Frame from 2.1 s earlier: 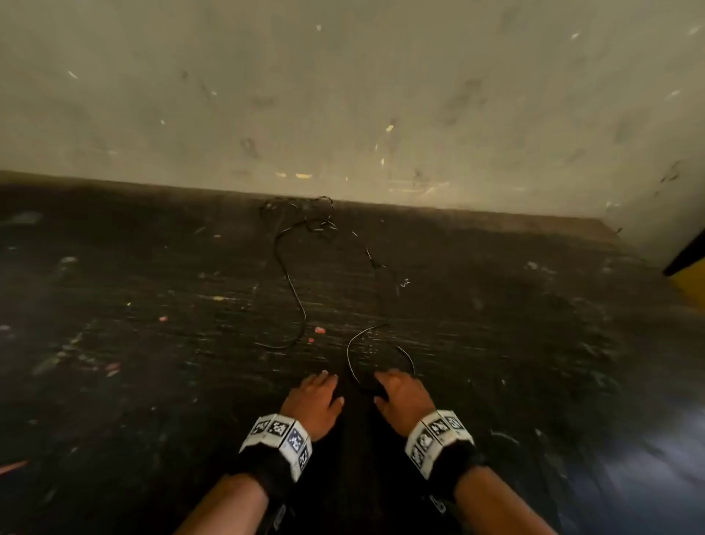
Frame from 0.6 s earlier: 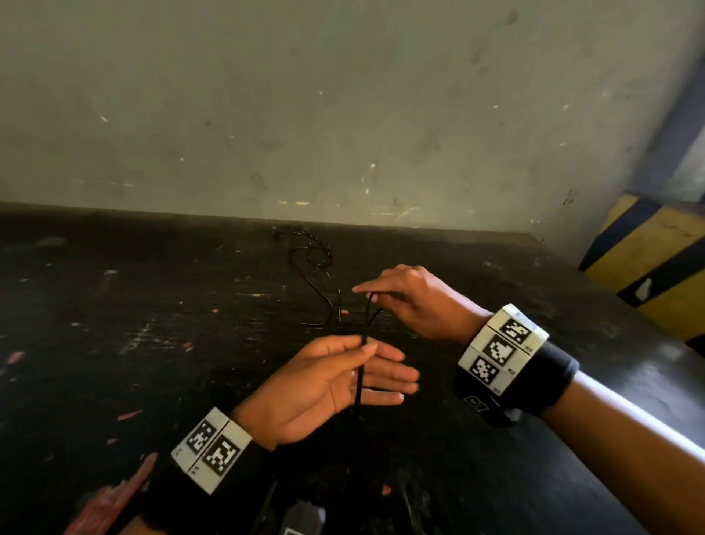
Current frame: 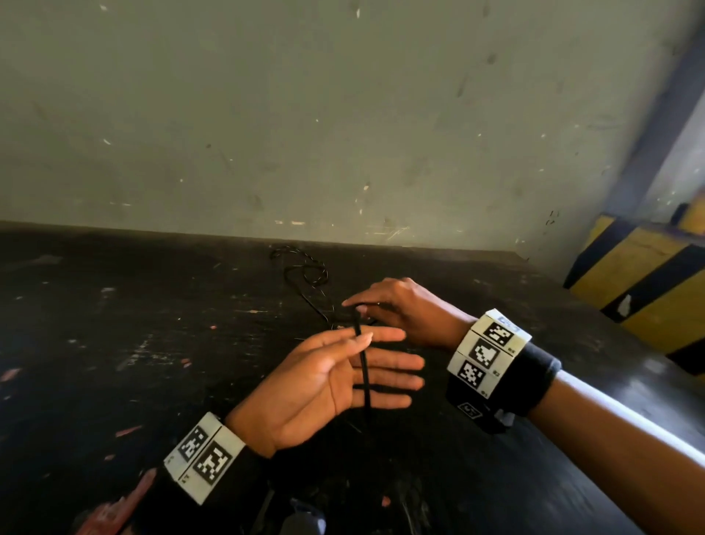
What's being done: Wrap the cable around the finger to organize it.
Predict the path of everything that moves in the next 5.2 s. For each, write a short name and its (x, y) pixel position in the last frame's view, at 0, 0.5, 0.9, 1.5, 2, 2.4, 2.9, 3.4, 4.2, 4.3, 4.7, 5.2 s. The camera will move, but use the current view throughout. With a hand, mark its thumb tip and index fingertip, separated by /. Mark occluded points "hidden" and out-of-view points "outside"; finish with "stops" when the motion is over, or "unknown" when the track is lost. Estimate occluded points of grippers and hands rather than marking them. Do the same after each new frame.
black cable: (361, 347) (352, 314) (330, 317) (324, 341) (350, 367) (335, 336) (307, 290) (332, 345) (312, 281) (304, 275) (303, 312) (326, 340)
left hand: (371, 336)/(407, 335) (359, 281)/(387, 266) (325, 265)/(338, 244) (336, 298)/(348, 274) (370, 331)/(393, 306) (355, 283)/(389, 259) (306, 235)/(306, 206) (352, 305)/(370, 282) (310, 221)/(331, 194) (299, 215)/(312, 187) (320, 268)/(330, 238) (348, 293)/(382, 270)
right hand: (361, 306)/(342, 300) (379, 343)/(370, 340) (378, 376)/(358, 357) (369, 351)/(372, 348) (367, 291)/(380, 285) (377, 290)/(374, 308) (335, 367)/(326, 365) (364, 303)/(369, 295) (328, 339)/(313, 345) (319, 363)/(303, 357) (338, 330)/(344, 327) (362, 259)/(368, 264)

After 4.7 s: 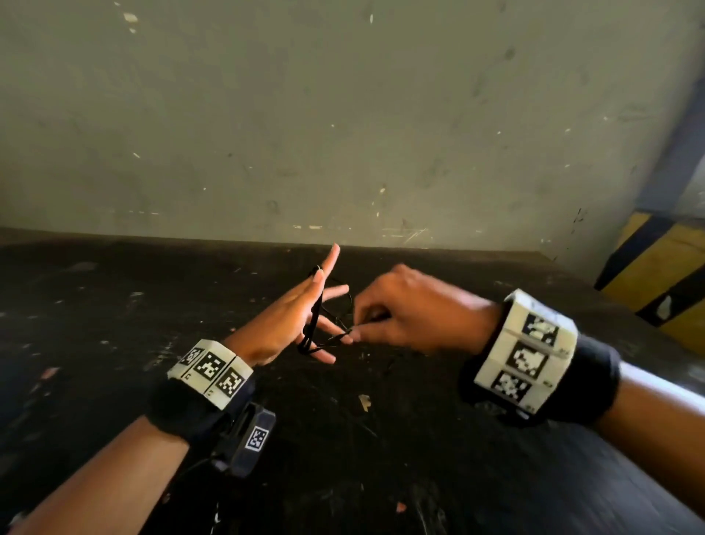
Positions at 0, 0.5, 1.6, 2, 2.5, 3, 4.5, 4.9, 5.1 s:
black cable: (315, 314) (336, 342) (294, 276) (320, 339) (326, 309) (306, 265) (302, 244) (303, 296) (315, 316)
left hand: (327, 270)/(337, 240) (352, 294)/(388, 271) (289, 225)/(300, 201) (343, 290)/(359, 270) (333, 252)/(374, 224) (298, 213)/(308, 186) (286, 187)/(300, 160) (312, 251)/(326, 224) (326, 273)/(349, 283)
right hand: (345, 332)/(351, 329) (367, 261)/(374, 265) (315, 346)/(312, 352) (351, 284)/(358, 280) (362, 254)/(374, 278) (316, 348)/(310, 347) (308, 338)/(296, 331) (332, 289)/(341, 290) (344, 259)/(354, 256)

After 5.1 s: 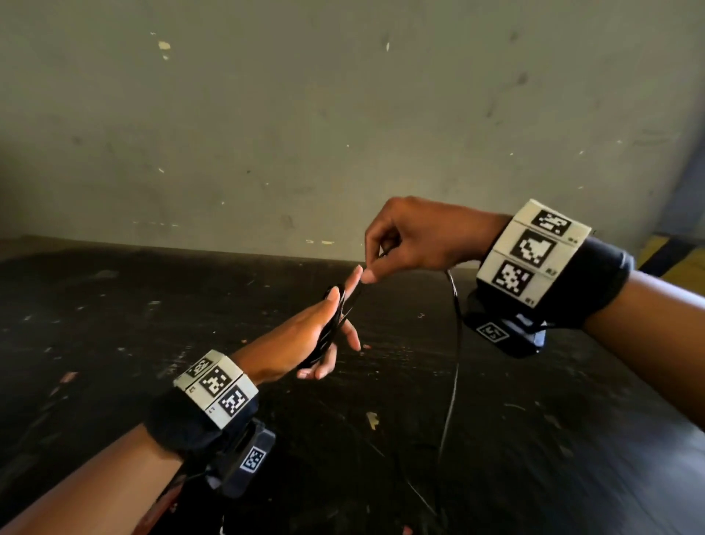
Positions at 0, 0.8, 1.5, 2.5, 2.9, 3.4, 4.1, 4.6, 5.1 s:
black cable: (328, 331) (316, 265) (316, 322) (335, 335) (319, 254) (332, 304) (333, 308) (303, 258) (302, 279)
left hand: (340, 290)/(361, 300) (308, 211)/(330, 184) (336, 279)/(350, 277) (345, 281)/(379, 257) (307, 203)/(326, 183) (342, 261)/(350, 236) (337, 268)/(379, 251) (290, 209)/(308, 186) (294, 236)/(301, 217)
right hand: (357, 277)/(368, 275) (336, 313)/(326, 316) (335, 300)/(347, 299) (364, 248)/(373, 257) (327, 324)/(317, 320) (342, 319)/(350, 326) (360, 250)/(362, 266) (310, 323)/(304, 326) (336, 340)/(328, 337)

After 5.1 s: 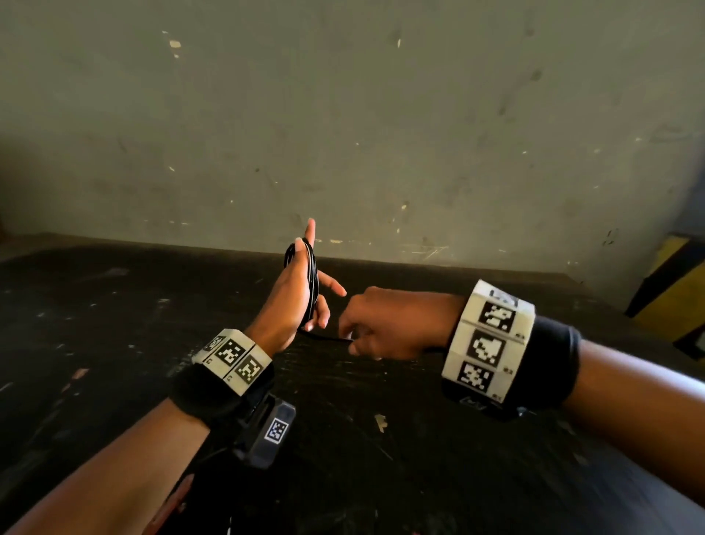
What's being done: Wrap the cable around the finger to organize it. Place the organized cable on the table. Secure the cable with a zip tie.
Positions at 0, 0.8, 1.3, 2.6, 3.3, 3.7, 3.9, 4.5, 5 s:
black cable: (312, 281) (327, 304) (322, 310) (365, 385) outside outside outside (315, 501) (400, 471)
black cable tie: hidden hidden hidden hidden hidden (237, 521) (234, 527) (322, 445) (405, 428)
left hand: (304, 237)/(311, 217) (330, 272)/(347, 257) (326, 269)/(363, 317) (342, 327)/(360, 351) (280, 489)/(285, 522) outside (175, 534)/outside (323, 445)/(327, 455) (405, 422)/(407, 439)
right hand: (346, 344)/(338, 340) (347, 281)/(346, 283) (343, 263)/(334, 266) (359, 342)/(362, 362) (292, 498)/(305, 520) (251, 516)/(240, 507) (242, 524)/(235, 519) (330, 444)/(327, 446) (415, 433)/(404, 431)

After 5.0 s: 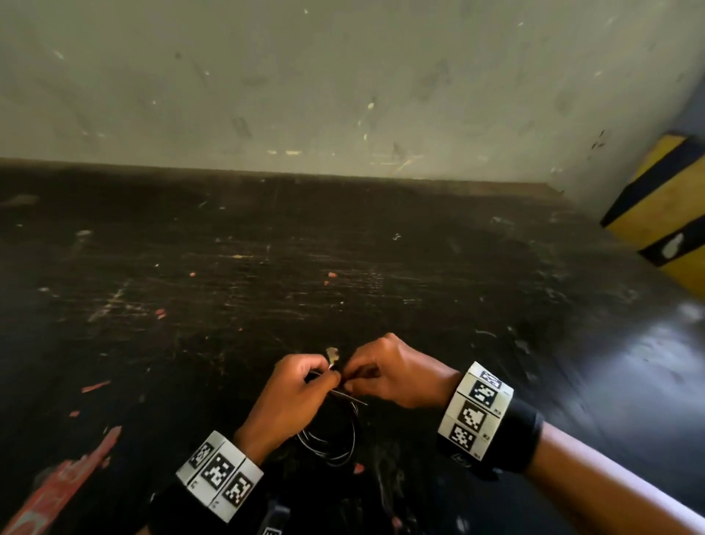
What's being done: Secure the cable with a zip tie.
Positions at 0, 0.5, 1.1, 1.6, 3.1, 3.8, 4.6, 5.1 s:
black cable: (329, 425) (366, 408) (393, 378) (387, 366) (395, 343) (404, 352) (404, 374) (389, 371)
black cable tie: (338, 377) (376, 350) (397, 323) (403, 305) (385, 292) (406, 299) (418, 321) (409, 327)
left hand: (339, 371)/(340, 390) (368, 353)/(367, 373) (380, 322)/(388, 339) (374, 311)/(381, 320) (381, 283)/(384, 303) (396, 287)/(413, 322) (415, 299)/(404, 337) (401, 298)/(391, 328)
right hand: (349, 383)/(338, 380) (384, 342)/(389, 348) (413, 338)/(394, 318) (419, 310)/(422, 296) (399, 317)/(392, 313) (404, 305)/(401, 298) (418, 325)/(417, 327) (414, 326)/(408, 332)

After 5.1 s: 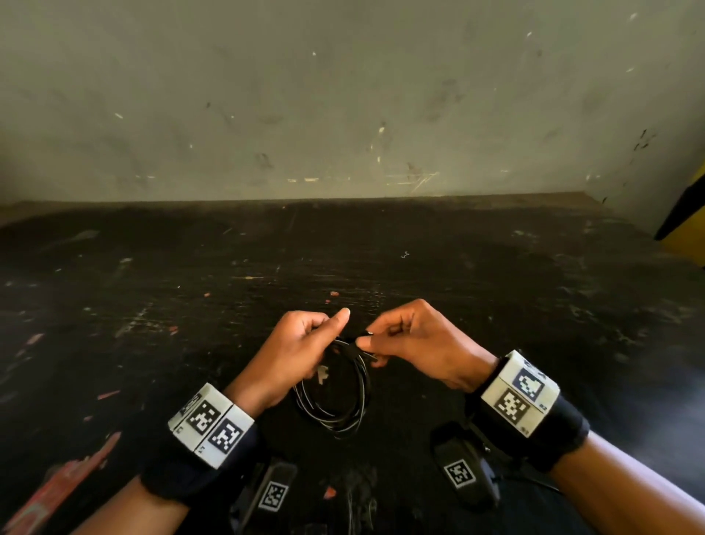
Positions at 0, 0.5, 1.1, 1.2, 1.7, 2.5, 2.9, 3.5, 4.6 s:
black cable: (333, 385) (311, 357) (168, 465) (117, 504) outside (251, 447) (317, 394) (320, 374) (343, 372)
black cable tie: hidden hidden hidden hidden (135, 507) (274, 383) (329, 345) (336, 351) (354, 338)
left hand: (348, 310)/(341, 341) (309, 337)/(314, 328) (141, 432)/(158, 434) (75, 451)/(114, 436) outside/(1, 532) (265, 387)/(262, 412) (320, 338)/(325, 352) (324, 310)/(325, 331) (334, 310)/(342, 333)
right hand: (360, 340)/(358, 346) (346, 331)/(341, 333) (249, 436)/(246, 439) (228, 448)/(225, 451) (137, 508)/(141, 495) (281, 384)/(280, 385) (342, 356)/(335, 333) (343, 370)/(339, 360) (352, 352)/(343, 348)

